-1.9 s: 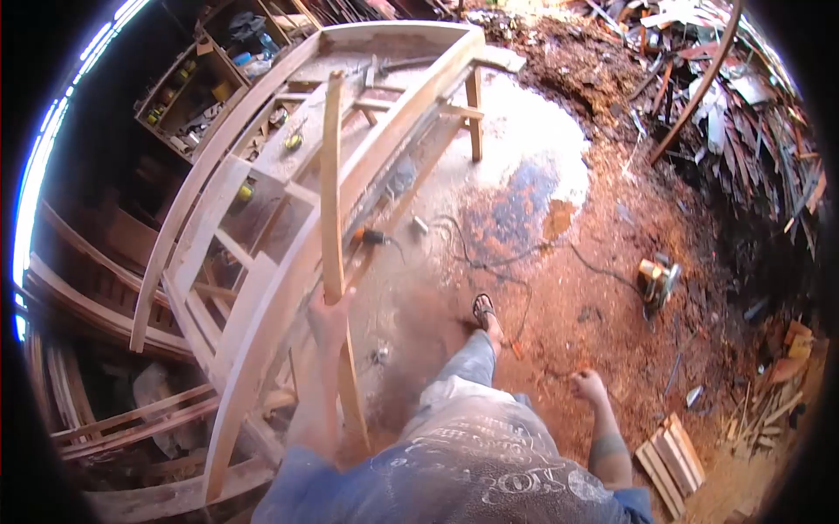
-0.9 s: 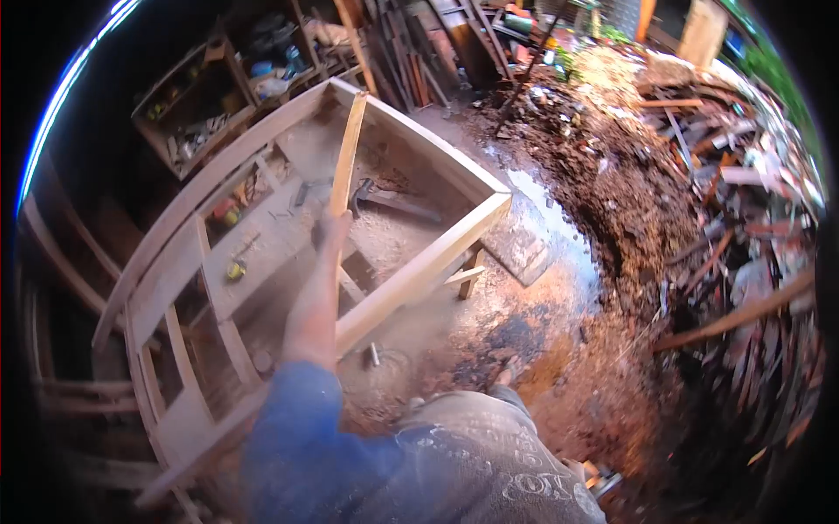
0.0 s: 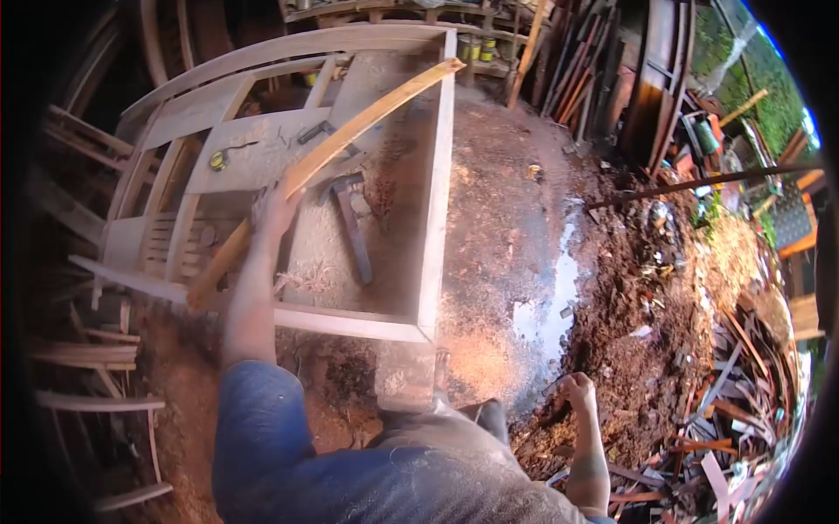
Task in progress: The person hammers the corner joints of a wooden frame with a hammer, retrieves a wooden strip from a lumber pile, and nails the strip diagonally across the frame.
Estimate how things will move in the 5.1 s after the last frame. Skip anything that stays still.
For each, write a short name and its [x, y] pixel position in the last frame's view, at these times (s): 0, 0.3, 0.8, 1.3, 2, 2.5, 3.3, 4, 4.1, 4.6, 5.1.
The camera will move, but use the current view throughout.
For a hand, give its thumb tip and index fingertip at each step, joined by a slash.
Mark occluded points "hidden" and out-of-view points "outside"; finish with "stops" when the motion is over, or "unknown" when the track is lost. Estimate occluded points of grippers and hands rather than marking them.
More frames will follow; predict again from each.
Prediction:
long wooden strip: [312, 164] [300, 169] [312, 157] [339, 157] [329, 149] [306, 155] stops
left hand: [302, 191]/[286, 167] [320, 215]/[294, 188] [240, 305]/[236, 308] [197, 301]/[196, 304] [190, 301]/[191, 301] [240, 242]/[222, 246] [405, 138]/[398, 141] [373, 163]/[371, 164] [357, 183]/[358, 179] [351, 261]/[355, 258] [315, 254]/[316, 241]
right hand: [567, 379]/[566, 383] [567, 389]/[569, 394] [601, 257]/[607, 259] [476, 77]/[466, 57] [454, 70]/[443, 62] [356, 72]/[352, 71] [281, 138]/[275, 142] [278, 129]/[275, 131] [278, 124]/[275, 125] [343, 231]/[346, 231] [341, 228]/[344, 226]

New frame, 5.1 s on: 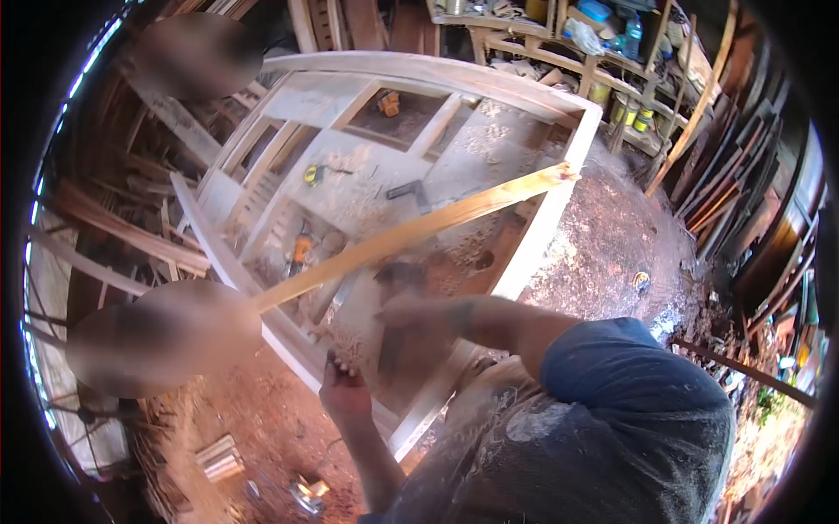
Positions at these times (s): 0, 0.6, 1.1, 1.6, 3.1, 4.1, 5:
long wooden strip: [419, 228] [419, 228] [420, 232] [432, 231] [437, 237] stops
claw hammer: [396, 314] [561, 274] [650, 296] [661, 244] [639, 147] [661, 93] [615, 190]
left hand: [324, 364]/[331, 351] [384, 239]/[387, 237] [548, 172]/[543, 171] [561, 166]/[557, 164] [554, 159]/[545, 163] [519, 165]/[510, 185] [518, 166]/[508, 184]
right hand: [380, 320]/[389, 313] [575, 285]/[533, 254] [643, 302]/[640, 305] [653, 255]/[645, 252] [638, 167]/[645, 173] [662, 114]/[657, 119] [636, 210]/[636, 210]

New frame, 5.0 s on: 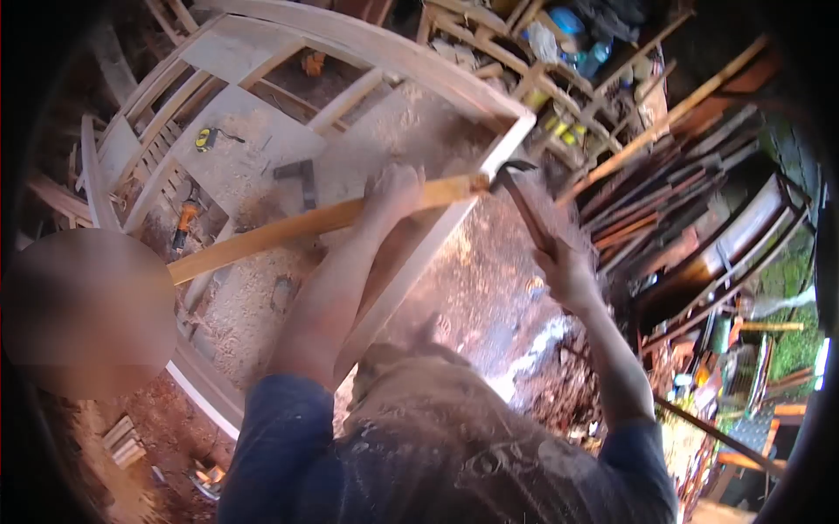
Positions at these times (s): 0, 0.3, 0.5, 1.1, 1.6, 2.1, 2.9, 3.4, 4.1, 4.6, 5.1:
long wooden strip: [328, 219] [330, 217] [338, 218] [310, 215] [310, 215] [243, 233] [235, 237] [233, 238] [282, 242] stops
claw hammer: [530, 219] [729, 172] [519, 215] [613, 149] [512, 215] [309, 208] [72, 280] [68, 271] [243, 172] [442, 169] [554, 157]
left hand: [423, 170]/[406, 187] [419, 165]/[405, 170] [398, 180]/[397, 179] [446, 377]/[445, 372] [176, 334]/[179, 335] [107, 307]/[107, 303] [115, 303]/[114, 298] [116, 301]/[115, 298] [111, 299]/[108, 302] [250, 171]/[248, 181] [304, 165]/[298, 171]
right hand: [549, 249]/[549, 247] [697, 173]/[687, 169] [540, 236]/[547, 224] [590, 206]/[589, 195] [514, 248]/[522, 251] [332, 247]/[344, 248] [87, 299]/[92, 283] [87, 297]/[92, 281] [258, 209]/[273, 213] [443, 208]/[446, 204] [555, 185]/[556, 178]

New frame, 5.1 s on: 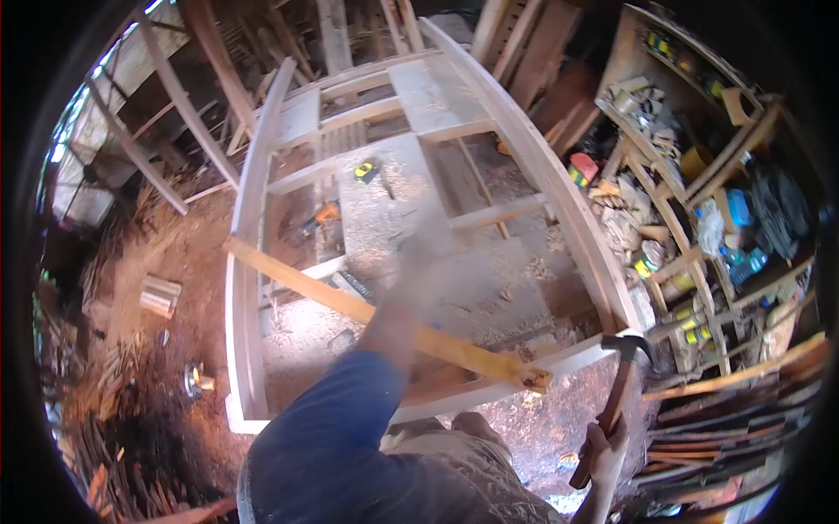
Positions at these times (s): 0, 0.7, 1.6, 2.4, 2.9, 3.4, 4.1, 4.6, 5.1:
claw hammer: [613, 400] [596, 353] [599, 356] [572, 323] [454, 335] [392, 347] [371, 302] [306, 280] [247, 291]
metal try square: [412, 270] [412, 270] hidden [357, 271] [223, 362] [257, 362] hidden hidden [257, 373]
left hand: [431, 252]/[424, 253] [437, 252]/[434, 251] [469, 305]/[459, 304] [339, 270]/[344, 271] [205, 323]/[216, 320] [283, 408]/[286, 407] [297, 412]/[294, 408] [288, 411]/[291, 409] [276, 412]/[282, 412]
right hand: [593, 426]/[600, 420] [584, 387]/[587, 376] [584, 385]/[587, 377] [562, 350]/[565, 349] [452, 362]/[455, 361] [388, 373]/[395, 366] [374, 329]/[378, 324] [312, 315]/[318, 301] [248, 325]/[259, 311]

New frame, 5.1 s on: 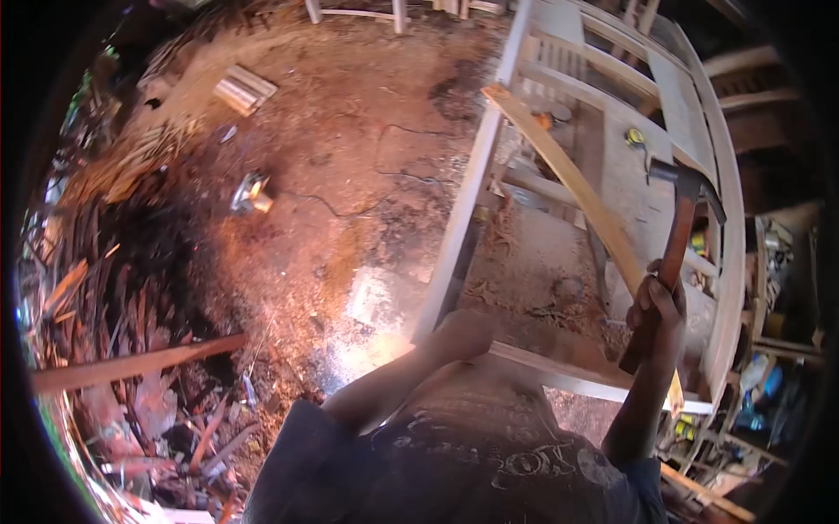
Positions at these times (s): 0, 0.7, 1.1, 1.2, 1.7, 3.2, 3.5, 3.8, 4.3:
claw hammer: [674, 249] [607, 217] [506, 120] [366, 126] [491, 15] [700, 215] [704, 221] [704, 246] [689, 261]
left hand: [482, 337]/[482, 337] [483, 339]/[479, 335] [489, 332]/[488, 318] [491, 329]/[491, 317] [487, 312]/[487, 304] [484, 333]/[478, 334] stops
right hand: [651, 282]/[651, 266] [608, 267]/[609, 265] [536, 148]/[526, 124] [406, 126]/[371, 123] [483, 27]/[478, 19] [659, 268]/[659, 263] [663, 274]/[664, 275] [658, 264]/[662, 261] [646, 281]/[652, 279]

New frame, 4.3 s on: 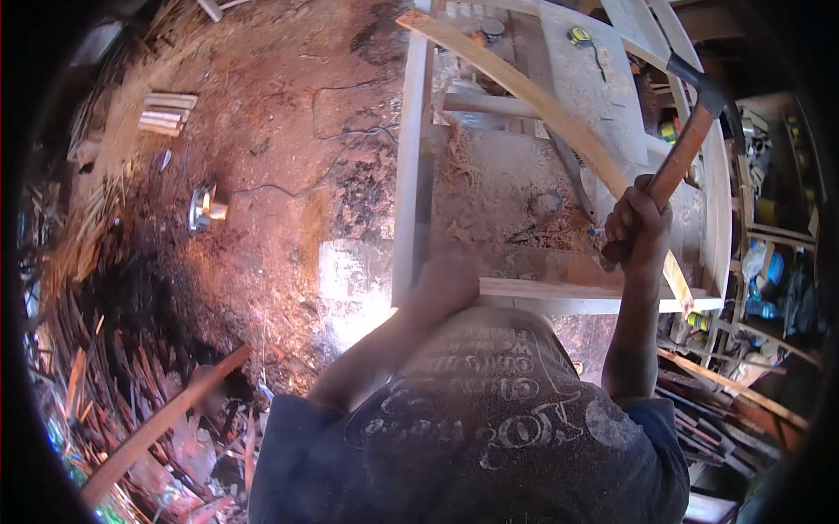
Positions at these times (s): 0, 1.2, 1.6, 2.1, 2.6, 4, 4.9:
claw hammer: [678, 157] [437, 23] [288, 28] outside [576, 78] [656, 138] [609, 78]
right hand: [632, 186]/[639, 182] [478, 56]/[470, 37] [322, 13]/[300, 20] outside [573, 131]/[579, 131] [623, 187]/[625, 187] [600, 108]/[597, 110]

